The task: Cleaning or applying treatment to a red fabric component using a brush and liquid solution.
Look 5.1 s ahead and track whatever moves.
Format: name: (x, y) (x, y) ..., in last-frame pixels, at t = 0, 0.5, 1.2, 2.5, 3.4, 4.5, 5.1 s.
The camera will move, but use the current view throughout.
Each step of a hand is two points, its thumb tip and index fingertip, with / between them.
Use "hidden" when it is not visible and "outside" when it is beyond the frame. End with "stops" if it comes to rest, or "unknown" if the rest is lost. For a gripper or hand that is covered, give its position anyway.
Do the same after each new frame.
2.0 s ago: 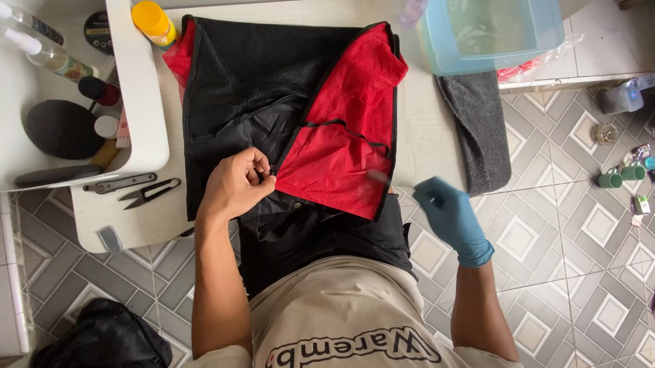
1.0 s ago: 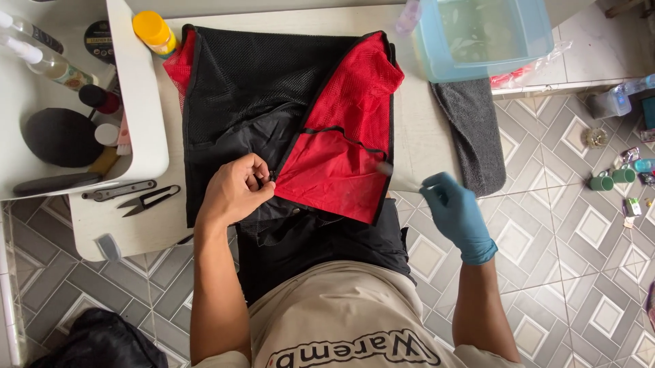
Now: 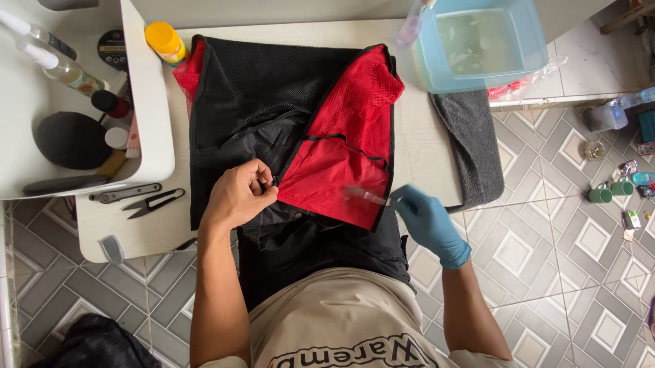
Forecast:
clear toothbrush: (378, 199) (352, 182) (410, 141) stops
spray bottle with pale purple liquid: (412, 24) (412, 24) (412, 24) (386, 177) (409, 162) (498, 50) (424, 36)
right hand: (394, 202)/(390, 195) (368, 187)/(368, 180) (418, 47)/(451, 12) (382, 181)/(380, 156) (403, 159)/(403, 143) (527, 38)/(563, 13) (432, 11)/(439, 1)

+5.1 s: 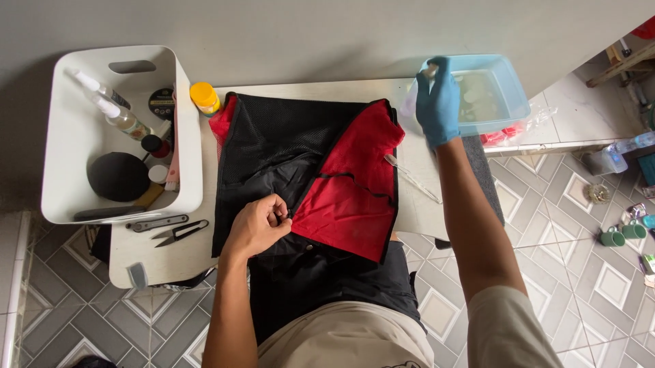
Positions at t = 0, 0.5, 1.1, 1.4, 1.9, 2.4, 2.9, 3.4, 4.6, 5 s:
clear toothbrush: (411, 179) (411, 179) (410, 181) (395, 209) (382, 206) (372, 209) (347, 227) (359, 194) (333, 189) (320, 225)
spray bottle with pale purple liquid: (418, 92) (406, 76) stops
right hand: (423, 73)/(428, 66) (419, 59)/(445, 31) (421, 193)/(412, 181) (396, 223)/(396, 210) (390, 216)/(387, 214) (378, 217)/(377, 212) (351, 233)/(349, 227) (364, 203)/(362, 198) (340, 202)/(340, 199) (327, 229)/(326, 221)

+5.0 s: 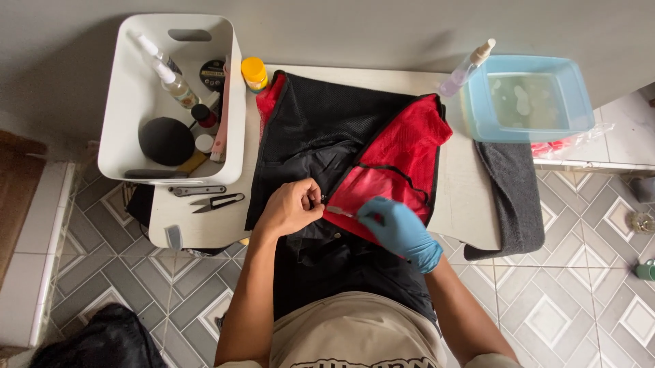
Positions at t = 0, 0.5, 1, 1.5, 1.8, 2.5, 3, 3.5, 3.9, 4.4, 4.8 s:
clear toothbrush: (353, 216) (355, 210) (394, 185) (365, 220) (386, 206) (363, 215) (395, 192) (383, 187) (379, 176) (389, 184) (392, 200)
right hand: (357, 220)/(356, 212) (361, 217)/(359, 213) (398, 193)/(398, 188) (371, 225)/(367, 219) (390, 218)/(385, 212) (369, 223)/(362, 216) (398, 199)/(394, 197) (388, 200)/(385, 197) (380, 188)/(379, 184) (383, 201)/(380, 197) (396, 208)/(394, 203)

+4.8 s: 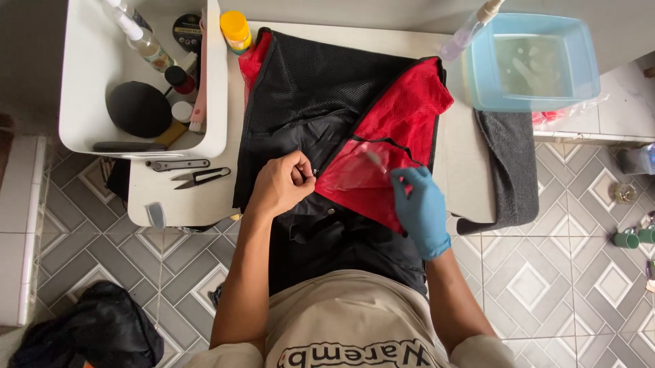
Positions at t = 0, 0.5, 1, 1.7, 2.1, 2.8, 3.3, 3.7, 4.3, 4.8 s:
clear toothbrush: (389, 173) (409, 187) (399, 202) (424, 210) (433, 197) (424, 194) (420, 187) (418, 180) (424, 141) (413, 167)
black and red mesh vest: (341, 127) (340, 132) (340, 132) (342, 134) (343, 136) (343, 138) (345, 137) (340, 136) (348, 107) (350, 106)
left hand: (310, 182)/(308, 177) (311, 182)/(309, 178) (313, 183)/(311, 177) (312, 184)/(309, 179) (313, 184)/(310, 181) (314, 181)/(308, 180) (333, 156)/(325, 142) (358, 114)/(340, 79) (362, 85)/(343, 52) (362, 84)/(344, 49)
right hand: (393, 181)/(391, 175) (419, 193)/(416, 189) (410, 204)/(408, 198) (433, 212)/(430, 208) (442, 206)/(440, 200) (435, 203)/(432, 197) (433, 197)/(427, 191) (430, 189)/(424, 182) (434, 148)/(433, 139) (423, 168)/(420, 163)

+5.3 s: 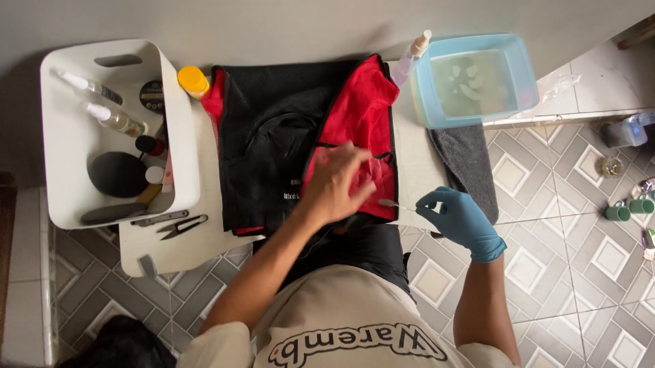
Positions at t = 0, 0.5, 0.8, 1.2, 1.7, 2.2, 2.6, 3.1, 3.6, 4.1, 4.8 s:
clear toothbrush: (405, 208) (408, 200) (408, 204) (412, 177) (407, 176) (384, 186) (384, 165) (369, 157) (361, 156) (348, 192) (341, 186)
left hand: (374, 188)/(370, 155) (376, 220)/(367, 164) (380, 215)/(367, 164) (375, 219)/(368, 163) (368, 207)/(366, 161) (342, 182)/(343, 155) (331, 182)/(329, 161) (308, 167)/(310, 154) (309, 168)/(313, 156) stops
right hand: (417, 212)/(417, 204) (419, 207)/(417, 197) (420, 211)/(418, 202) (423, 186)/(423, 176) (416, 183)/(415, 174) (391, 190)/(393, 181) (388, 174)/(388, 169) (377, 167)/(376, 162) (360, 159)/(359, 154) (358, 193)/(356, 185) (347, 192)/(345, 186)

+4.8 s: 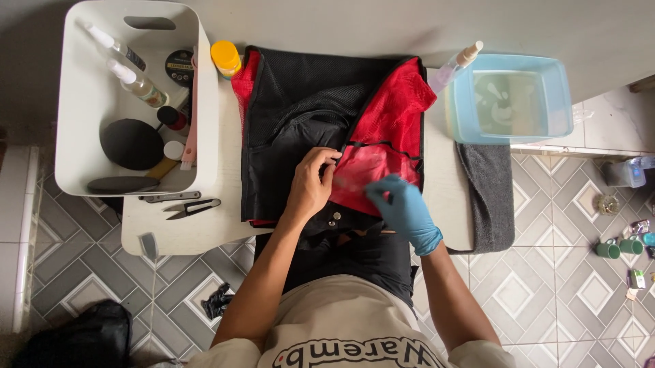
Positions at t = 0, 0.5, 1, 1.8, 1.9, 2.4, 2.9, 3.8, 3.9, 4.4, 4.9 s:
clear toothbrush: (361, 189) (395, 190) (403, 201) (380, 201) (380, 210) (399, 219) (398, 212) (423, 216) (418, 224) (418, 192) (409, 185)
left hand: (332, 167)/(340, 158) (334, 169)/(343, 159) (335, 169)/(346, 161) (345, 176)/(348, 164) stops
right hand: (367, 196)/(366, 189) (403, 198)/(401, 194) (413, 210)/(412, 203) (390, 209)/(386, 202) (390, 213)/(386, 206) (405, 225)/(404, 218) (410, 218)/(408, 211) (442, 205)/(443, 195) (433, 212)/(432, 204) (429, 205)/(427, 193) (417, 196)/(414, 183)

